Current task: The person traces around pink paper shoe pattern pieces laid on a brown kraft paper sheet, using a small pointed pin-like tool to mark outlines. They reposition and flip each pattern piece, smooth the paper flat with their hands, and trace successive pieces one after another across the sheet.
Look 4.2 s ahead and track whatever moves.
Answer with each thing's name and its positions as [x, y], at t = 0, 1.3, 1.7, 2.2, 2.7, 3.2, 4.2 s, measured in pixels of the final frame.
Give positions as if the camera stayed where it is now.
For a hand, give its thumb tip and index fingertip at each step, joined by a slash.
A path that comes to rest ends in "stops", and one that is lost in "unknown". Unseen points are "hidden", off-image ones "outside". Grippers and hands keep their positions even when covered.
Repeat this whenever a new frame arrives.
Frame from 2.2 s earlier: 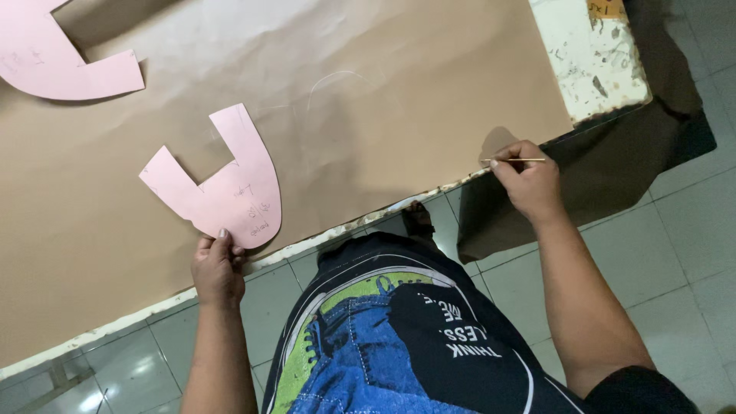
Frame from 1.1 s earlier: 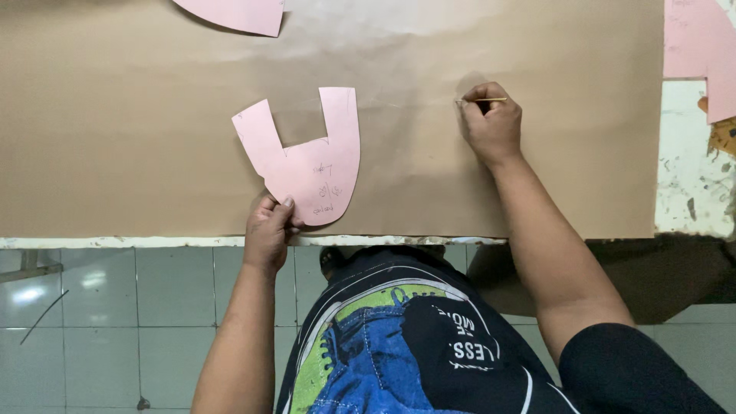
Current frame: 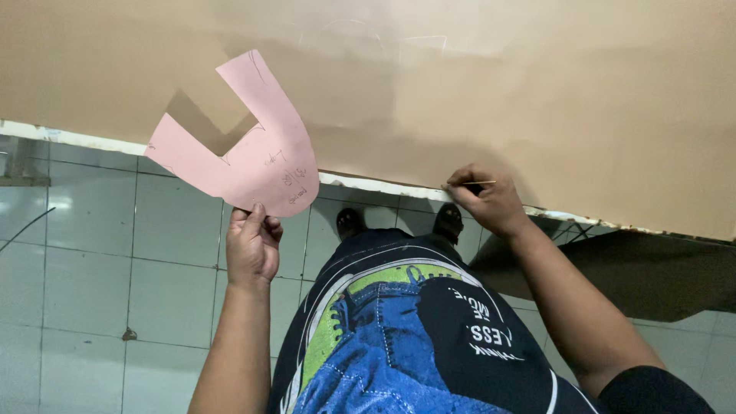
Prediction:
pink U-shaped shoe pattern piece: [259, 163] [234, 80] outside outside outside outside outside
thin pointed marking tool: [470, 183] outside outside [732, 154] [530, 172] [526, 166] outside
left hand: [259, 203]/[256, 200] [210, 160]/[216, 146] [199, 80]/[207, 67] outside outside outside outside
right hand: [451, 188]/[452, 185] outside outside [669, 141]/[674, 126] [488, 164]/[496, 156] [486, 156]/[491, 148] outside

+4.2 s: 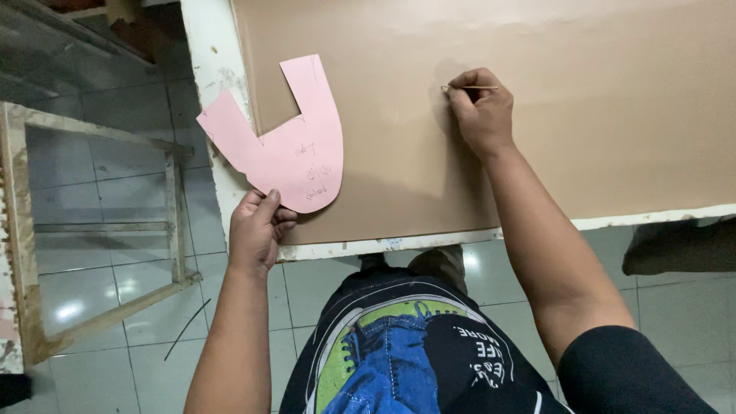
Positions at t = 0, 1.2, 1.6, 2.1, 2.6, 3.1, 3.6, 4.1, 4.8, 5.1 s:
pink U-shaped shoe pattern piece: [294, 152] [285, 150] [289, 149] [329, 182] [482, 159] outside [729, 138] outside outside outside
thin pointed marking tool: [470, 87] [372, 231] [372, 229] [515, 211] [660, 193] outside outside outside hidden hidden
left hand: [273, 191]/[279, 191] [275, 189]/[281, 185] [278, 190]/[283, 184] [295, 210]/[300, 211] [388, 209]/[394, 203] [419, 202]/[400, 173] [418, 189]/[402, 161] [409, 189]/[394, 163] [434, 195]/[408, 169] [463, 200]/[442, 175]
right hand: [453, 89]/[456, 87] [364, 238]/[358, 230] [360, 237]/[356, 232] [419, 223]/[404, 203] [513, 202]/[507, 198] outside outside outside outside outside

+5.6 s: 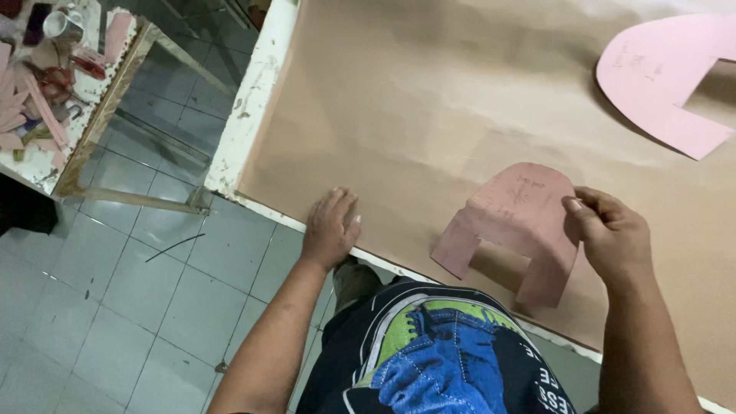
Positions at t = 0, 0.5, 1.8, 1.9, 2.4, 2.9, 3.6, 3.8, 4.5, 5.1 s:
pink U-shaped shoe pattern piece: [515, 219] [399, 170] [370, 174] [371, 184] [399, 139] [366, 143] [358, 137] stops
thin pointed marking tool: hidden hidden [388, 134] [395, 136] hidden hidden [404, 165] [409, 167] [411, 155] [413, 145]
large brown kraft paper sheet: [506, 127] [483, 123] [419, 167] [418, 169] [371, 144] [321, 116] stops
left hand: [358, 220]/[353, 197] [315, 197]/[318, 165] [308, 244]/[303, 200] [308, 242]/[301, 197] [301, 192]/[303, 182] [318, 159]/[322, 127] [318, 155]/[320, 111] [316, 148]/[318, 103] [319, 149]/[323, 108] [319, 150]/[324, 113]
right hand: [570, 202]/[573, 192] [433, 135]/[436, 131] [374, 163]/[388, 110] [384, 163]/[394, 129] [405, 181]/[417, 177] [385, 173]/[405, 158] [382, 170]/[405, 141] [387, 170]/[408, 143] [386, 160]/[415, 117] [384, 166]/[416, 128]

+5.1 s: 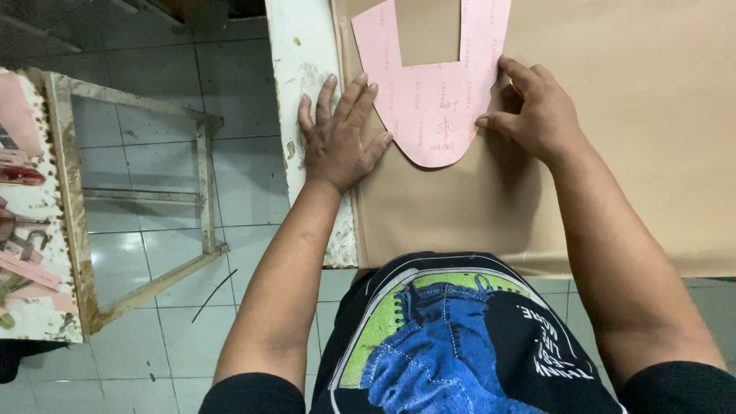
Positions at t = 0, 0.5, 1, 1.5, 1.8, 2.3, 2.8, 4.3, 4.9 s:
left hand: [390, 139]/[373, 91] [396, 147]/[374, 87] [400, 154]/[371, 88] [402, 152]/[375, 87] [396, 152]/[373, 89] [393, 149]/[371, 92] [396, 151]/[373, 94] [404, 157]/[387, 98] [431, 139]/[418, 116]
right hand: [481, 125]/[505, 61] [476, 131]/[502, 63] [475, 132]/[499, 61] [476, 135]/[501, 63] [478, 136]/[502, 65] [478, 136]/[502, 64] [479, 136]/[502, 65] [477, 135]/[500, 67] [497, 97]/[514, 50]

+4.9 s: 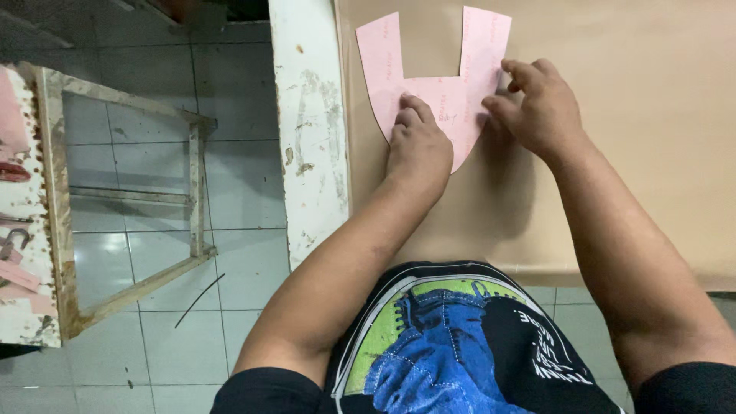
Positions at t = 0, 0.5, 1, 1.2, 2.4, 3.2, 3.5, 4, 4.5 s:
pink U-shaped shoe pattern piece: [437, 103] [441, 108] [418, 72] [416, 75] [448, 109] [456, 105] [460, 107] [453, 107] [446, 110]
thin pointed marking tool: hidden hidden [398, 111] [390, 116] outside [474, 69] [468, 17] [521, 11] [487, 100]
left hand: [424, 146]/[412, 123] [425, 145]/[412, 100] [458, 157]/[446, 125] [463, 154]/[449, 123] [429, 164]/[398, 63] [433, 131]/[436, 89] [425, 119]/[405, 88] [422, 124]/[457, 74] [415, 116]/[450, 73]
right hand: [489, 108]/[506, 64] [489, 85]/[508, 30] [393, 116]/[394, 113] [390, 128]/[393, 128] [419, 5]/[421, 4] [472, 68]/[473, 67] [473, 12]/[471, 14] [512, 11]/[510, 11] [492, 105]/[492, 98]

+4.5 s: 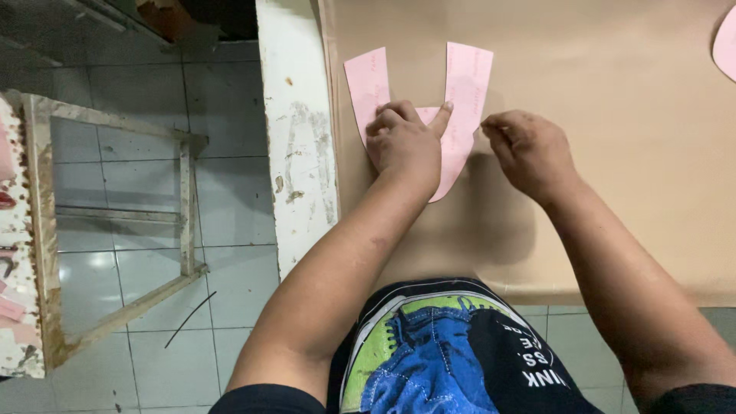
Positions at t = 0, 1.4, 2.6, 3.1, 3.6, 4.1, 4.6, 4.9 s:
pink U-shaped shoe pattern piece: [443, 136] [423, 133] [614, 136] [515, 96] [512, 102] [521, 106] stops
thin pointed marking tool: [483, 127] [496, 106] hidden [606, 100] [602, 111] [598, 125] [602, 127] [602, 130]
left hand: [412, 142]/[446, 100] [389, 154]/[392, 127] [373, 230]/[348, 199] [447, 191]/[438, 159] [447, 186]/[443, 165] [449, 184]/[446, 167] stops
right hand: [489, 131]/[489, 125] [477, 107]/[482, 106] [653, 179]/[675, 161] [573, 117]/[581, 102] [578, 129]/[586, 107] [570, 161]/[580, 110] [572, 157]/[584, 118] [573, 158]/[582, 121]

